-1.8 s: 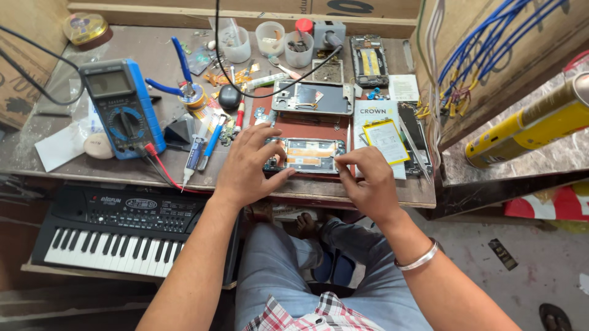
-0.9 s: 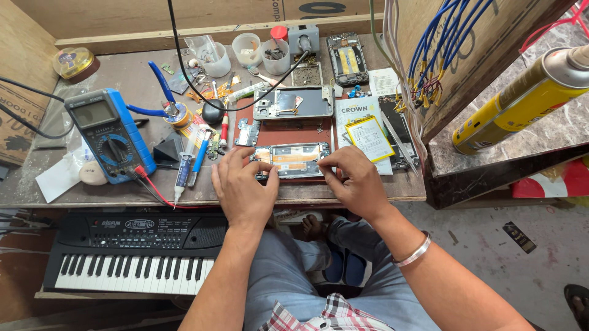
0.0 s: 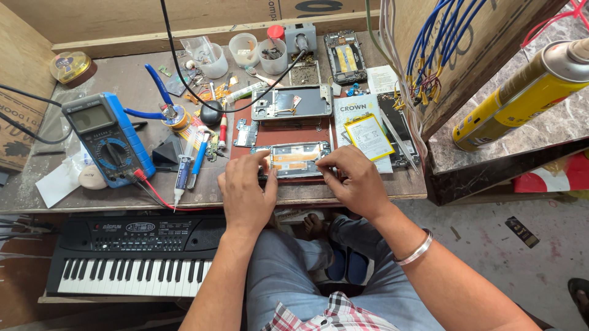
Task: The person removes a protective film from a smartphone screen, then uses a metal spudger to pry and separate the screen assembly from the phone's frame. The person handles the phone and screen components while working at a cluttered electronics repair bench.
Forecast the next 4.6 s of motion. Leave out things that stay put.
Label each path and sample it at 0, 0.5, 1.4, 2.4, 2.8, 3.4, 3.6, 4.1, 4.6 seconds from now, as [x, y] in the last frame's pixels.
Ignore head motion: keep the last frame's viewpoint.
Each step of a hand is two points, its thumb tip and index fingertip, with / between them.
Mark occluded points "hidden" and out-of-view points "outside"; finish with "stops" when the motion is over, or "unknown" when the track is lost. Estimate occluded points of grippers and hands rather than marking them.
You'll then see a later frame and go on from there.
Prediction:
opened smartphone with black screen: [291, 160] [288, 159] [269, 167] [239, 179] [246, 176] [247, 175] [246, 174] [248, 172] [257, 168]
left hand: [275, 171]/[267, 156] [275, 170]/[271, 167] [258, 177]/[257, 172] [225, 189]/[222, 184] [231, 185]/[228, 181] [234, 184]/[230, 177] [233, 183]/[231, 176] [235, 181]/[232, 177] [242, 179]/[240, 176]
right hand: [321, 170]/[322, 164] [317, 170]/[318, 163] [298, 177]/[296, 166] [264, 184]/[261, 179] [269, 183]/[268, 177] [269, 180]/[268, 176] [269, 179]/[268, 175] [271, 176]/[271, 171] [281, 173]/[279, 170]

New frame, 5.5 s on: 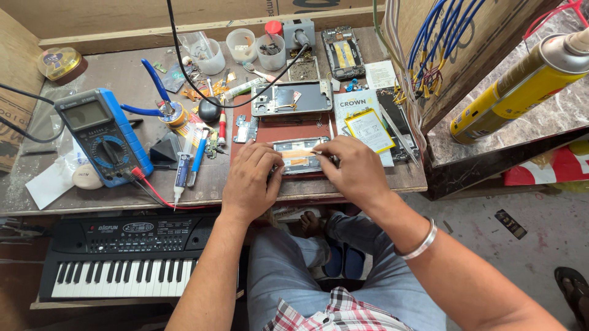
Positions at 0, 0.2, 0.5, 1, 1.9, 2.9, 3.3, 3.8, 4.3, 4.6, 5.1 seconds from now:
opened smartphone with black screen: [294, 156] [298, 157] [301, 158] [305, 159] [313, 159] stops
small thin metal pry tool: [316, 153] [323, 155] [321, 162] [333, 160] [336, 163] hidden hidden hidden hidden hidden hidden
left hand: [281, 168]/[279, 163] [286, 171]/[287, 156] [292, 170]/[292, 150] [290, 171]/[284, 160] [297, 172]/[297, 167] [309, 168]/[305, 166] [308, 170]/[305, 167] [313, 172]/[308, 166] [316, 167]/[312, 164] [312, 172]/[312, 167] [316, 173]/[314, 170]
right hand: [319, 157]/[317, 148] [326, 162]/[325, 153] [327, 168]/[325, 160] [338, 167]/[335, 157] [342, 171]/[340, 163] [338, 171]/[336, 160] [339, 169]/[339, 160] [338, 170]/[337, 161] [341, 169]/[341, 160] stops

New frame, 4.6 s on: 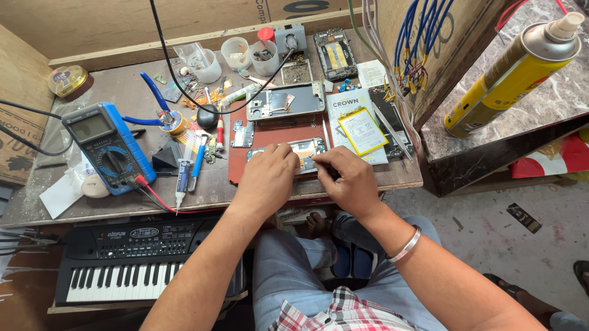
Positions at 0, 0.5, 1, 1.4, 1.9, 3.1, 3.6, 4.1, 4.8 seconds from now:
opened smartphone with black screen: [288, 157] [287, 156] [288, 157] [287, 159] [292, 155] [294, 156] [294, 158] [271, 155] [271, 146]
left hand: [291, 171]/[291, 166] [294, 172]/[293, 169] [269, 172]/[284, 155] [274, 166]/[262, 169] [278, 156]/[269, 160] [278, 168]/[268, 135] [254, 187]/[265, 133] [249, 176]/[229, 118] [286, 141]/[249, 112]
right hand: [319, 166]/[316, 158] [319, 166]/[317, 159] [319, 167]/[317, 158] [318, 168]/[316, 160] [322, 166]/[321, 157] [327, 167]/[325, 159] [330, 167]/[330, 158] [333, 164]/[333, 157] [330, 160]/[329, 150]

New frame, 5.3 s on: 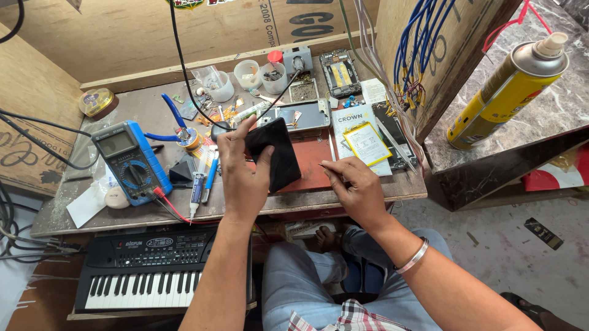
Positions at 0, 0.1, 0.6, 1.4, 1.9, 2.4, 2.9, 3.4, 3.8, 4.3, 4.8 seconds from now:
opened smartphone with black screen: [274, 154] [272, 155] [266, 155] [253, 147] [252, 149] [252, 164] [243, 166] [258, 150] [253, 150] [251, 163] [255, 168]
small thin metal pry tool: [322, 165] [321, 165] [318, 164] [311, 157] [309, 159] [310, 161] [309, 163] [305, 164] [305, 163] [285, 147] [260, 133]
left hand: [273, 150]/[254, 117] [269, 149]/[253, 121] [257, 140]/[252, 129] [209, 133]/[214, 122] [211, 137]/[215, 128] [203, 163]/[213, 146] [197, 167]/[208, 143] [248, 142]/[249, 117] [210, 138]/[254, 114] [215, 146]/[257, 129] [219, 146]/[261, 133]
right hand: [327, 173]/[324, 162] [327, 173]/[324, 162] [322, 171]/[319, 160] [317, 162]/[313, 154] [314, 164]/[313, 157] [315, 166]/[314, 159] [314, 166]/[313, 159] [312, 169]/[310, 162] [311, 166]/[309, 161] [294, 148]/[290, 142] [270, 136]/[264, 130]

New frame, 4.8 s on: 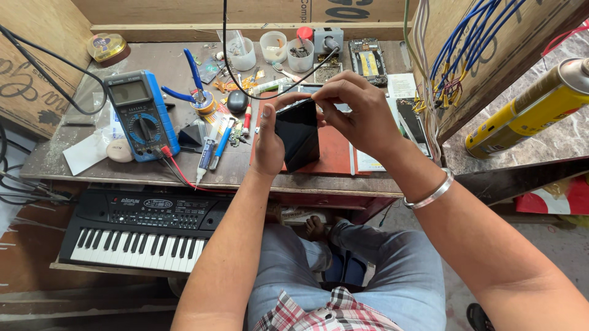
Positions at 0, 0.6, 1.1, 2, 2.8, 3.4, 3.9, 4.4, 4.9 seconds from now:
opened smartphone with black screen: [297, 134] [297, 132] [297, 130] [296, 131] [298, 130] [315, 126] [312, 126] [319, 133] [320, 131]
small thin metal pry tool: [312, 97] [310, 95] [310, 94] [301, 95] [302, 96] [320, 94] [316, 94] [328, 103] [329, 99]
left hand: [267, 103]/[308, 99] [266, 100]/[307, 97] [267, 97]/[308, 94] [267, 96]/[305, 93] [271, 94]/[308, 93] [293, 93]/[326, 93] [290, 91]/[323, 90] [305, 102]/[333, 96] [298, 99]/[330, 96]
right hand: [321, 103]/[318, 94] [318, 101]/[315, 93] [317, 98]/[313, 89] [312, 96]/[307, 91] [316, 102]/[308, 93] [337, 102]/[324, 94] [331, 98]/[321, 93] [339, 105]/[333, 99] [339, 102]/[332, 96]

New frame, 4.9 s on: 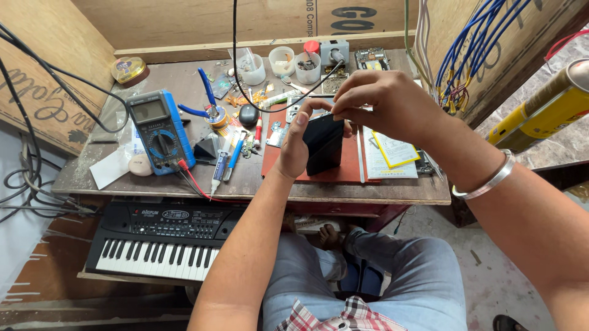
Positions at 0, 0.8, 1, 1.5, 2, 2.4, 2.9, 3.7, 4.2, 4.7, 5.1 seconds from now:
opened smartphone with black screen: [324, 143] [327, 146] [329, 147] [332, 144] [333, 145] [334, 147] [336, 144] stops
left hand: [302, 115]/[333, 111] [308, 119]/[333, 115] [310, 120]/[335, 113] [319, 118]/[319, 112] [325, 119]/[325, 114] [325, 123]/[323, 118] [331, 123]/[327, 115] [327, 124]/[321, 119] [328, 123]/[322, 119] [328, 123]/[324, 119] [331, 122]/[329, 116]
right hand: [341, 116]/[334, 111] [341, 119]/[335, 117] [344, 120]/[337, 117] [349, 119]/[341, 116] [350, 118]/[339, 116] [348, 121]/[340, 119] [352, 119]/[342, 118] [359, 119]/[348, 111] [364, 122]/[355, 113] [365, 121]/[354, 117] [363, 116]/[358, 114]

